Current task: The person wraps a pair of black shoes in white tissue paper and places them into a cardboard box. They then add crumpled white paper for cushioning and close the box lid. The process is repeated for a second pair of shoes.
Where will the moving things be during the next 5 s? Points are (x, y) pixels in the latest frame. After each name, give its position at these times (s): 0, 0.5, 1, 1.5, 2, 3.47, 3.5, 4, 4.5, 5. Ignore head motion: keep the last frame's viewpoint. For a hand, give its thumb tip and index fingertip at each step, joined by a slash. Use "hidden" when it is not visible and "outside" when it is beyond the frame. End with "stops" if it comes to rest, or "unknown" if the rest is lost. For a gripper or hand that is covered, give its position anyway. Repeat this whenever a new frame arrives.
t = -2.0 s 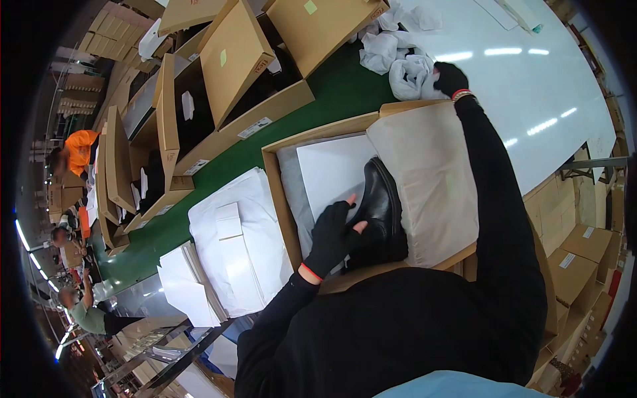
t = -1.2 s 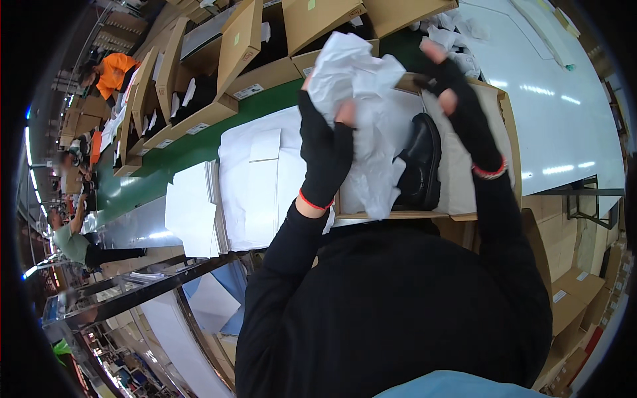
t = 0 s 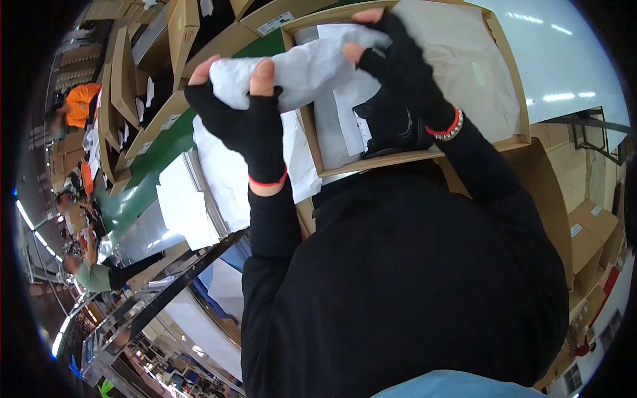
brown cardboard shoe box: (383, 90) (383, 90) (383, 90) (383, 90) (383, 90) (532, 79) (530, 80) (530, 42) (582, 119) (582, 119)
crumpled white paper: (294, 68) (336, 46) (389, 22) (374, 29) hidden hidden hidden hidden hidden hidden
white tissue paper sheet: (463, 70) (463, 70) (451, 82) (409, 85) (359, 103) hidden hidden hidden hidden hidden
brown cardboard shoe box: (274, 12) (274, 12) (274, 12) (274, 12) (274, 12) (274, 12) (274, 12) (274, 12) outside (350, 22)
left hand: (276, 60)/(231, 58) (368, 84)/(305, 29) (383, 41)/(379, 18) (328, 43)/(319, 26) (329, 162)/(330, 154) (304, 126)/(296, 111) (301, 128)/(292, 114) (241, 148)/(215, 150) (248, 152)/(224, 153) (247, 147)/(224, 150)
right hand: (356, 42)/(356, 17) (355, 34)/(349, 19) (481, 81)/(494, 76) (473, 57)/(451, 37) (314, 96)/(302, 55) (517, 94)/(536, 69) (515, 92)/(534, 68) (481, 28)/outside outside (422, 43)/(405, 29)

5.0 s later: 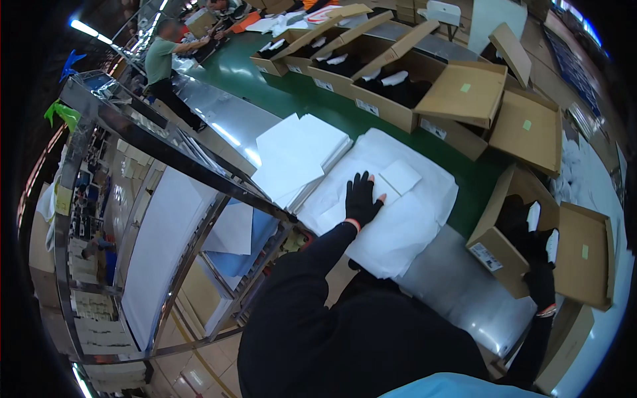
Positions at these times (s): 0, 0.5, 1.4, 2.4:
brown cardboard shoe box: (523, 234) (505, 265) (503, 265) (499, 252)
black leather ankle boot: (518, 217) (507, 240) (505, 238) (367, 188)
black leather ankle boot: (538, 246) (509, 277) (526, 255) (394, 212)
left hand: (381, 196)/(369, 176) (497, 248)/(512, 230) (506, 234)/(505, 202) (204, 189)/(211, 191)
right hand: (525, 276)/(528, 260) (455, 288)/(462, 271) (460, 284)/(465, 274) (461, 299)/(467, 287)

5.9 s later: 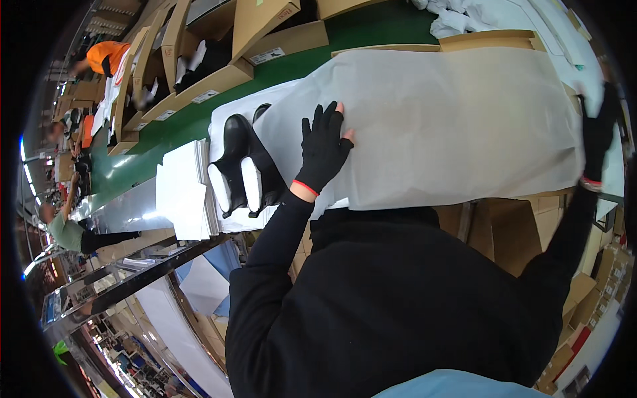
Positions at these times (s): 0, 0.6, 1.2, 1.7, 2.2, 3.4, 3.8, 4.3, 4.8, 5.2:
brown cardboard shoe box: (408, 124) (408, 124) (408, 124) (408, 124) (408, 124) (408, 124) (408, 124) (408, 124) (408, 124) (407, 138)
black leather ankle boot: (231, 164) (231, 164) (231, 164) (231, 164) (231, 164) (231, 164) (196, 186) (288, 221) (401, 120) (390, 137)
white tissue paper sheet: (438, 129) (431, 124) (443, 128) (431, 133) (436, 125) (426, 138) (441, 133) (441, 133) (441, 133) (455, 133)
left hand: (349, 135)/(337, 104) (356, 119)/(342, 95) (348, 142)/(342, 108) (361, 155)/(350, 133) (370, 152)/(357, 127) (248, 218)/(218, 203) (185, 192)/(196, 198) (238, 165)/(265, 155) (378, 170)/(367, 132) (329, 162)/(312, 142)

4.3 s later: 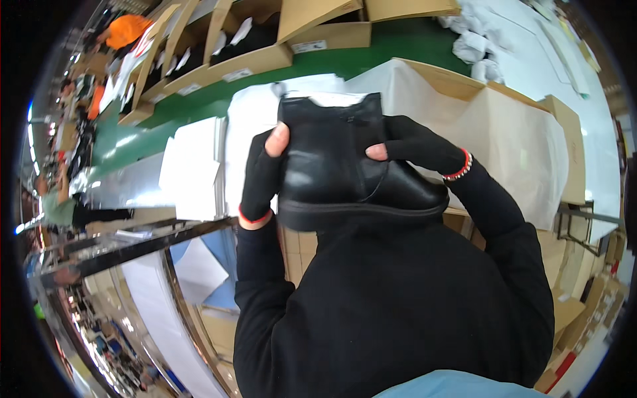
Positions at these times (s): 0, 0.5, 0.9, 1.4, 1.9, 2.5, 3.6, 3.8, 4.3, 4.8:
brown cardboard shoe box: (438, 124) (438, 124) (430, 137) (435, 148) (460, 129) stops
black leather ankle boot: (348, 169) (426, 119) (425, 124) (425, 124) (425, 124) hidden hidden hidden hidden hidden
black leather ankle boot: (290, 144) (290, 144) (290, 144) (290, 144) (290, 144) (290, 144) (290, 144) (290, 144) (290, 144) (309, 134)
white tissue paper sheet: (468, 134) (468, 134) (469, 141) (455, 122) (465, 145) (476, 142) stops
stiff white paper sheet: (189, 171) (189, 171) (189, 171) (189, 171) (189, 171) (189, 178) (402, 126) (393, 132) (425, 135) (421, 135)
left hand: (280, 128)/(303, 128) (397, 167)/(391, 129) (349, 155)/(335, 134) (308, 123)/(307, 116) (399, 159)/(401, 133) (225, 161)/(204, 154) (379, 135)/(359, 104) (379, 132)/(360, 100) (403, 130)/(391, 86) (312, 132)/(285, 102)
right hand: (380, 150)/(361, 130) (444, 112)/(427, 110) (427, 205)/(418, 183) (427, 175)/(421, 155) (406, 255)/(378, 222) (430, 216)/(415, 194) (473, 145)/(487, 110) (483, 178)/(505, 139) (508, 173)/(525, 153) (516, 166)/(532, 170)

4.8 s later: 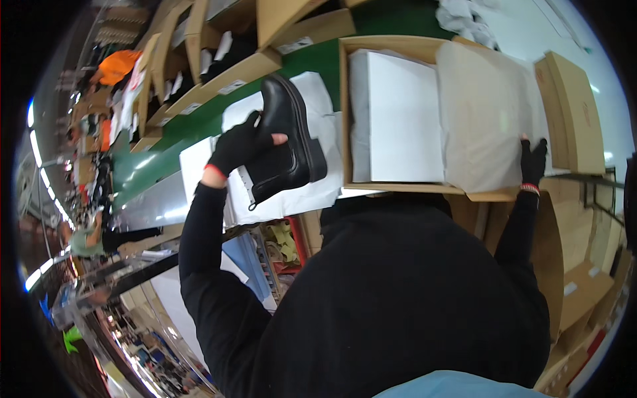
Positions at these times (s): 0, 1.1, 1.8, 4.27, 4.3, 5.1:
brown cardboard shoe box: (400, 117) (400, 117) (400, 117) (416, 122) (415, 123) (401, 125)
white tissue paper sheet: (478, 117) (405, 105) (399, 123) (394, 150) stops
left hand: (286, 140)/(261, 114) (351, 142)/(331, 84) (367, 201)/(361, 177) outside outside (383, 13)/outside
right hand: (524, 136)/(543, 138) (389, 176)/(380, 118) (356, 118)/(351, 79) (582, 167)/(589, 139) (582, 166)/(590, 137) (587, 130)/(592, 103)

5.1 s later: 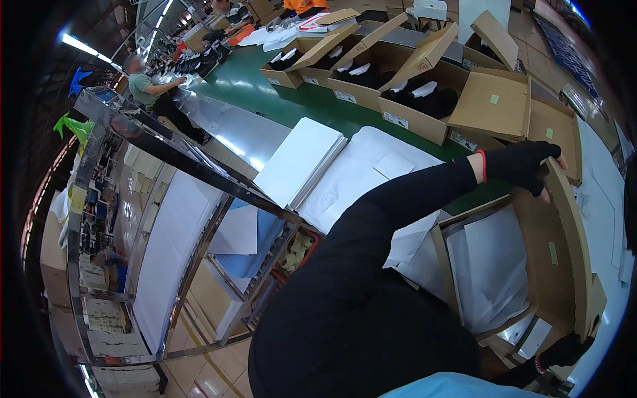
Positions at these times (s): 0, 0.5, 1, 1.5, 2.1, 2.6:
brown cardboard shoe box: (500, 264) (501, 265) (502, 267) (501, 275) (502, 279) (494, 275)
left hand: (548, 197)/(561, 170) (541, 185)/(557, 169) (544, 183)/(548, 155) (543, 191)/(544, 201) (536, 195)/(536, 199) (513, 212)/(514, 204)
right hand: (581, 339)/(596, 323) (580, 324)/(597, 301) (581, 319)/(593, 300) (559, 330)/(574, 313) (554, 332)/(569, 317) (513, 341)/(537, 319)

